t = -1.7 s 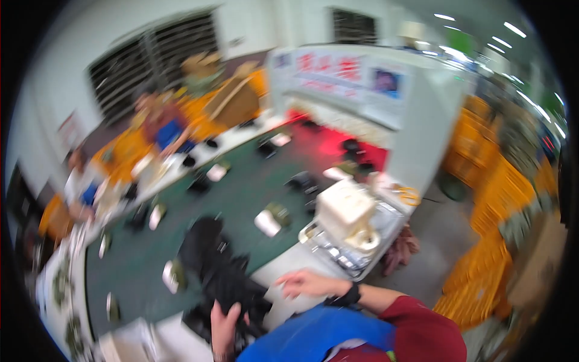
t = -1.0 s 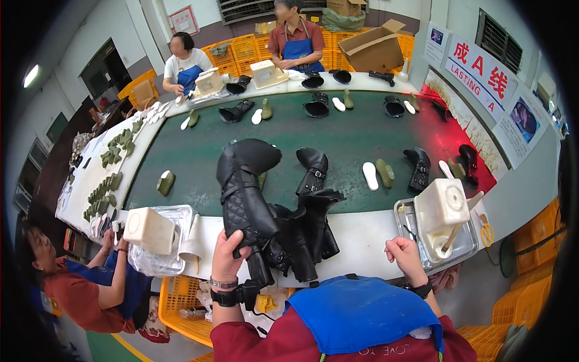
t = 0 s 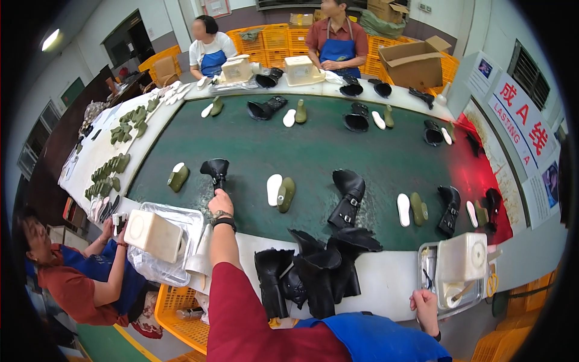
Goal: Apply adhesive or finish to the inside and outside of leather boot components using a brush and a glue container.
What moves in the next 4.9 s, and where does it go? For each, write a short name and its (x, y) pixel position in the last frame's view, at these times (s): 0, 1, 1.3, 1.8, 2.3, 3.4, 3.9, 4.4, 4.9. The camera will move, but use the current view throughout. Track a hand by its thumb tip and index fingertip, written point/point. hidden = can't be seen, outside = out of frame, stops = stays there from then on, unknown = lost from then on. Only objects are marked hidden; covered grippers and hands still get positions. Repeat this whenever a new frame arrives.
black leather boot upper: (216, 174) (250, 181) stops
black quilted leather boot upper: (348, 260) (348, 260) (348, 260) (348, 260) (348, 260) (338, 261) (324, 271) (333, 262) (382, 264)
black leather boot upper: (272, 279) (272, 279) (272, 279) (272, 279) (272, 279) (272, 260) (252, 263) (253, 266) (257, 285)
black leather boot upper: (318, 281) (318, 281) (318, 281) (318, 281) (318, 281) (320, 275) (294, 284) (325, 267) (325, 267)
left hand: (223, 195)/(220, 195) (283, 276)/(265, 254) (305, 291)/(279, 271) (307, 296)/(287, 275) (300, 297)/(278, 276) (287, 267)/(281, 259) (253, 269)/(258, 267) (269, 289)/(245, 271) (333, 307)/(335, 283)
right hand: (415, 292)/(412, 300) (377, 290)/(378, 295) (358, 291)/(354, 294) (360, 293)/(354, 290) (372, 300)/(369, 308) (343, 275)/(339, 271) (326, 292)/(324, 285) (347, 275)/(342, 270) (389, 277)/(386, 268)

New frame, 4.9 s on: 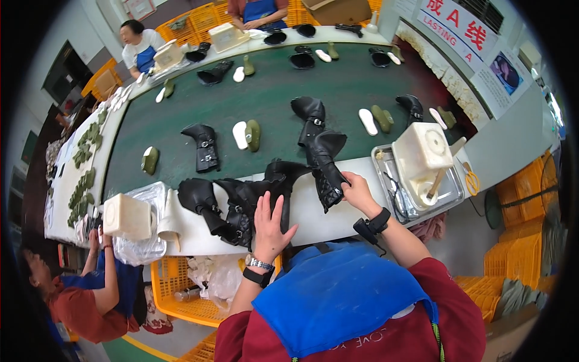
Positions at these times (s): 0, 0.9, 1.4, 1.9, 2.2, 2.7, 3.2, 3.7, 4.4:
black quilted leather boot upper: (327, 169) (412, 200) (419, 199) (420, 174) (425, 179) (437, 173) (436, 174) (437, 174) (436, 163)
left hand: (293, 226)/(282, 197) (386, 233)/(392, 187) (382, 203)/(384, 176) (390, 160)/(385, 161) (389, 169)/(387, 173) (393, 175)/(396, 178) stops
right hand: (343, 184)/(338, 177) (398, 197)/(388, 195) (402, 203)/(394, 186) (404, 188)/(399, 175) (411, 183)/(404, 177) (416, 185)/(409, 175) stops

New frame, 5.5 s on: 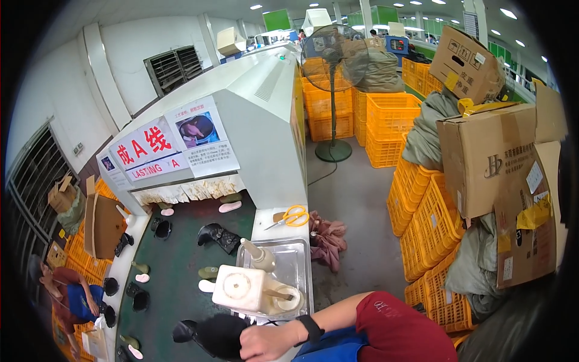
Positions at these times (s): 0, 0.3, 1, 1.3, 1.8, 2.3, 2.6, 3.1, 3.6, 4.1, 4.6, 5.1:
black quilted leather boot upper: (224, 337) (227, 340) (236, 345) (239, 345) (238, 346) (258, 349) (262, 353) (218, 360) outside (245, 353) (273, 345) (279, 343)
wooden-handled glue brush: (280, 296) (280, 296) (280, 296) (280, 296) (280, 296) (280, 296) (280, 296) (280, 296) (276, 291) (295, 280) (274, 271) (267, 307)
left hand: outside/(246, 349) (270, 360)/(255, 349) (271, 361)/(235, 351) (267, 361)/(233, 352) outside/(230, 350) outside/(242, 349) outside/(247, 352) outside/(218, 361) outside/(215, 357) outside/(248, 349) outside/(269, 340) outside/(277, 341)
right hand: outside/(249, 356) outside/(258, 361) outside outside outside (254, 336)/(247, 330) (259, 335)/(254, 332) (284, 281)/(283, 275) (279, 291)/(283, 288) (294, 277)/(297, 275) (280, 259)/(273, 266) (272, 312)/(265, 308)

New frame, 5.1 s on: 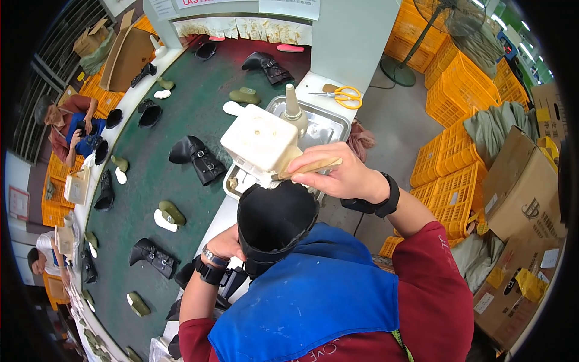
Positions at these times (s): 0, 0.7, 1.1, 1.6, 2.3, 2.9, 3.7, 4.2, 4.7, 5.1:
black quilted leather boot upper: (274, 224) (272, 212) (264, 204) (257, 201) (241, 197) (241, 203) (230, 212) (225, 215) (228, 221) (227, 224)
wooden-handled glue brush: (304, 169) (286, 156) (277, 157) (270, 150) (271, 166) (268, 171) (280, 172) (280, 174) (277, 175) (274, 175)
left hand: (244, 262)/(271, 220) (279, 258)/(260, 206) (278, 235)/(245, 197) (270, 229)/(235, 196) (259, 222)/(221, 197) (258, 228)/(221, 201) (258, 236)/(218, 209) (255, 242)/(223, 219) (256, 248)/(223, 223) (255, 252)/(220, 224)
right hand: (298, 180)/(292, 170) (284, 159)/(285, 156) (276, 161)/(279, 158) (269, 151)/(268, 147) (274, 168)/(276, 164) (272, 168)/(273, 166) (287, 157)/(282, 163) (292, 155)/(284, 162) unknown

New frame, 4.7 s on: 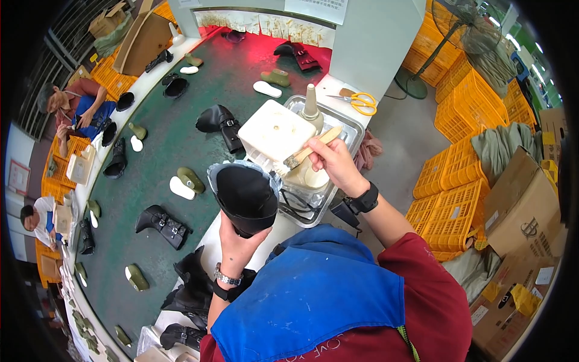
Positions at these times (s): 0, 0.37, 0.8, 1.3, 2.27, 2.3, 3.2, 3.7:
black quilted leather boot upper: (245, 198) (244, 201) (233, 197) (231, 205) (220, 206) (221, 205) (248, 202) (273, 204)
wooden-handled glue brush: (309, 147) (307, 146) (288, 186) (285, 200) (328, 160) (328, 158) (349, 134) (298, 148)
left hand: (269, 228)/(240, 199) (268, 232)/(237, 200) (249, 221)/(218, 197) (234, 220)/(221, 205) (201, 211)/(204, 195) (201, 209)/(203, 193) (214, 197)/(231, 179) (263, 183)/(267, 175)

